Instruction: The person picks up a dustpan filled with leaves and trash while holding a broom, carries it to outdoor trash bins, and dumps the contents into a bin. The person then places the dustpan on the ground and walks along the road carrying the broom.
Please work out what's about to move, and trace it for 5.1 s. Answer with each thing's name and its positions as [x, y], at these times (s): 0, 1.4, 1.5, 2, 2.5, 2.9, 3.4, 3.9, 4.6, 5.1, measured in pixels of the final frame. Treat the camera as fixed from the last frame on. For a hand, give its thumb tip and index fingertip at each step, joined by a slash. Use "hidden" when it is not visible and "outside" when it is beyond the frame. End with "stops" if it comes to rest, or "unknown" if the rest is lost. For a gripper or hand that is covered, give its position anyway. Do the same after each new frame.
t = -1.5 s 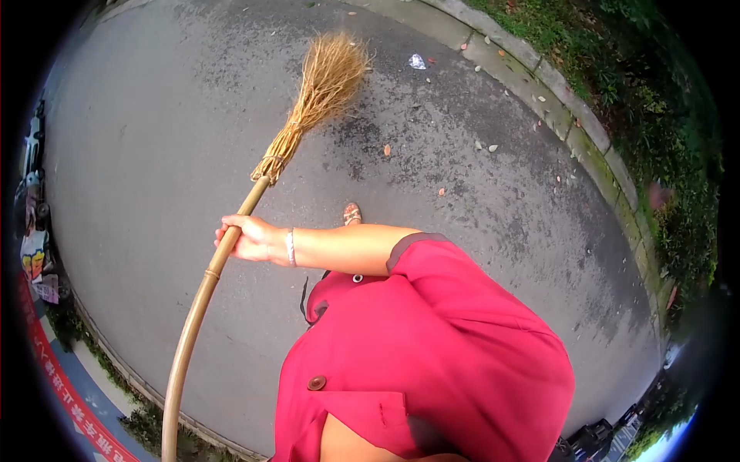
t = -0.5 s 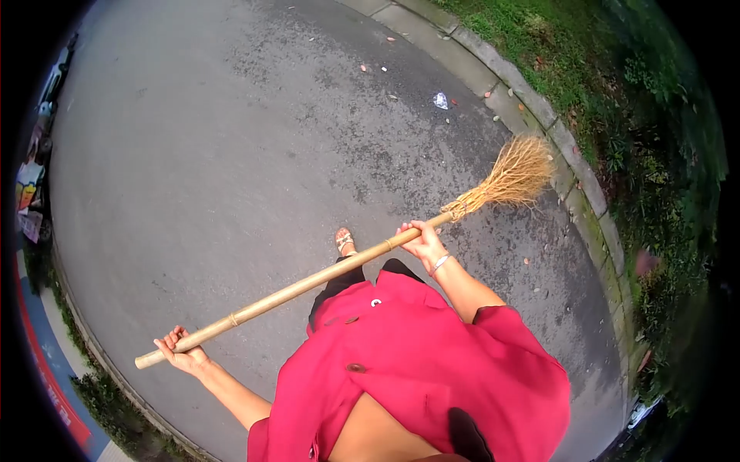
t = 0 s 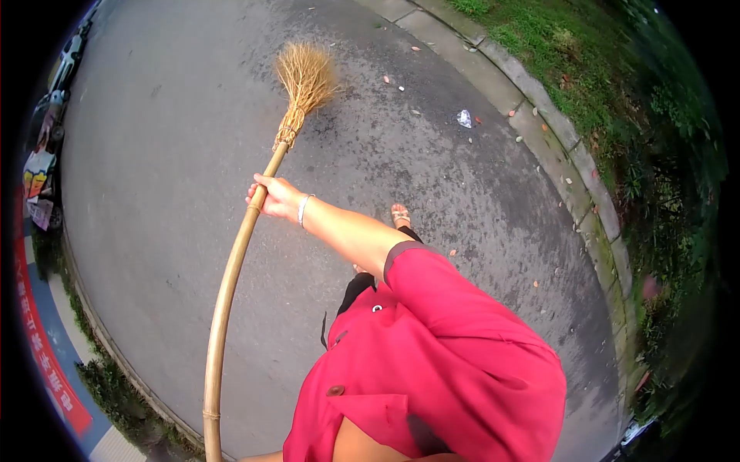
bamboo twig broom: hidden [276, 14] [245, 7] outside outside outside outside outside outside outside

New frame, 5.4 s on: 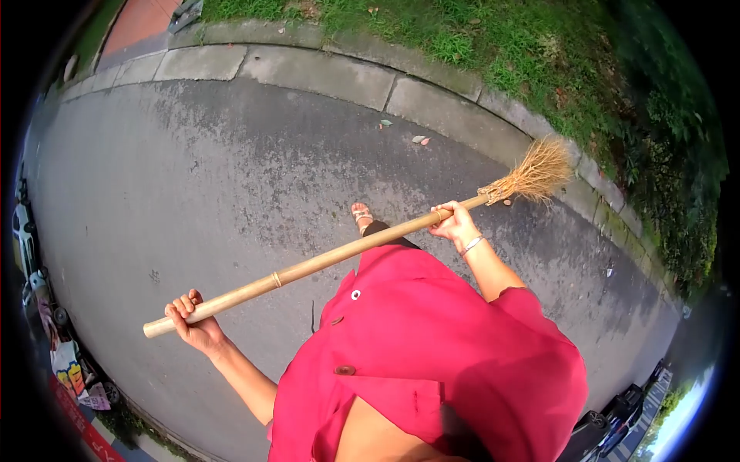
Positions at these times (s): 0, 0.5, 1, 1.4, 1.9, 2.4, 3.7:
bamboo twig broom: [413, 225] [457, 282] [486, 320] [584, 296] [559, 344] [545, 396] [642, 310]

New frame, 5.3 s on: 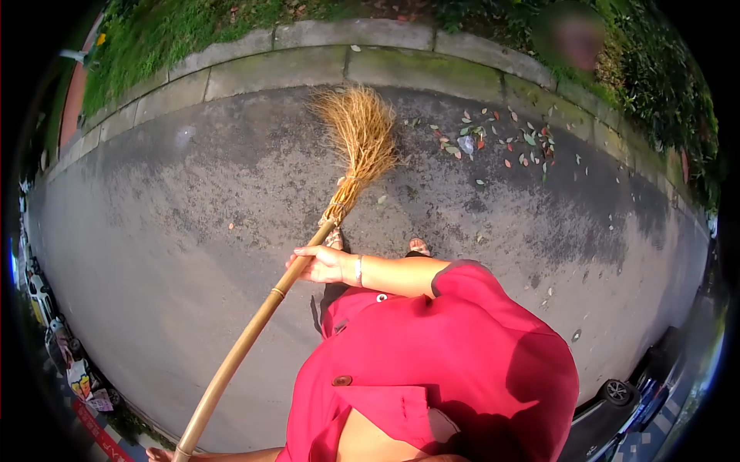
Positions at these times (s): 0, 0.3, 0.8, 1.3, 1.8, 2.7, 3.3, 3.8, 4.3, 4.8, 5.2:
bamboo twig broom: [316, 240] [460, 250] [449, 323] [507, 330] [548, 333] [570, 212] [615, 155] [646, 141] [642, 139] [638, 97] [655, 60]
left hand: outside [279, 361]/[288, 367] outside unknown
right hand: [322, 250]/[320, 254] [466, 223]/[466, 225] [449, 285]/[446, 288] unknown

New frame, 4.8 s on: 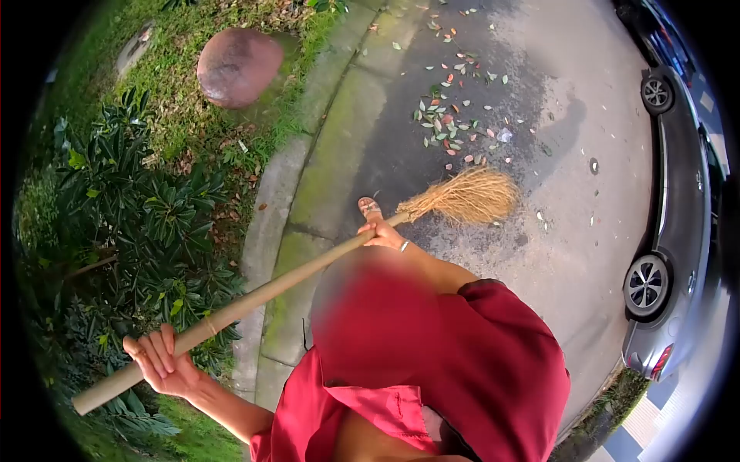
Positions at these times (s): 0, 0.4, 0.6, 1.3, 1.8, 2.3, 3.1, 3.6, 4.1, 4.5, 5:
bamboo twig broom: [350, 244] [208, 104] [193, 135] [394, 125] [421, 47] [320, 13] [184, 61] [303, 49] [412, 65] [539, 115] [520, 23]
left hand: [140, 357]/[143, 359] [172, 455]/[194, 453] outside [167, 101]/[169, 101] outside [154, 253]/[192, 252] [180, 452]/[193, 444] unknown
right hand: [368, 222]/[374, 224] [217, 84]/[230, 90] [201, 111]/[208, 115] [425, 143]/[422, 145] [417, 81]/[421, 83] [301, 33]/[308, 35] [169, 85]/[173, 91] unknown

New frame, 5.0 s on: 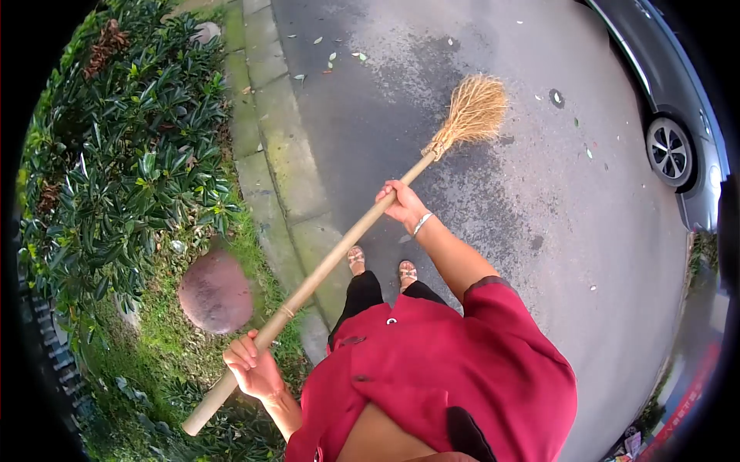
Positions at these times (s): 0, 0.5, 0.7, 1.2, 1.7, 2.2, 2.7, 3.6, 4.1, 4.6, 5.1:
bamboo twig broom: [372, 215] [205, 167] [271, 161] [561, 222] [604, 208] [537, 61] [553, 31] [659, 143] [646, 76] [621, 14] [668, 99]
left hand: [229, 366]/[245, 369] [134, 401]/[144, 391] [113, 310]/[124, 307] [496, 99]/[495, 106] [611, 158]/[608, 155] [530, 101]/[530, 111] outside/[474, 4] [658, 83]/[656, 87] unknown
right hand: [387, 183]/[390, 186] [231, 148]/[234, 152] [298, 152]/[296, 156] [567, 262]/[566, 261] [596, 230]/[595, 234] [498, 59]/[498, 61] [531, 31]/[532, 34] [649, 182]/[650, 183] unknown

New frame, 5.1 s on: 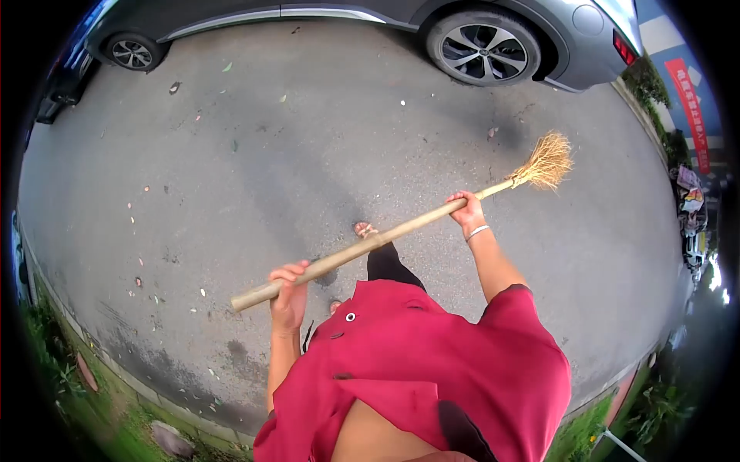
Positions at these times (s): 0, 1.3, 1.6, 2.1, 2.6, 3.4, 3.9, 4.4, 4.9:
bamboo twig broom: [429, 217] [126, 224] [150, 143] [101, 147] [62, 235] [88, 277] [68, 345] [74, 317] [61, 262]
left hand: [283, 288]/[288, 284] [125, 454]/[130, 448] [78, 282]/[85, 284] [40, 242]/[45, 247] unknown
right hand: [457, 192]/[459, 194] [124, 238]/[127, 245] [187, 128]/[187, 130] [127, 152]/[127, 151] [80, 247]/[81, 243] [120, 231]/[118, 234] [91, 352]/[90, 351] [84, 303]/[85, 303] [80, 224]/[80, 225]

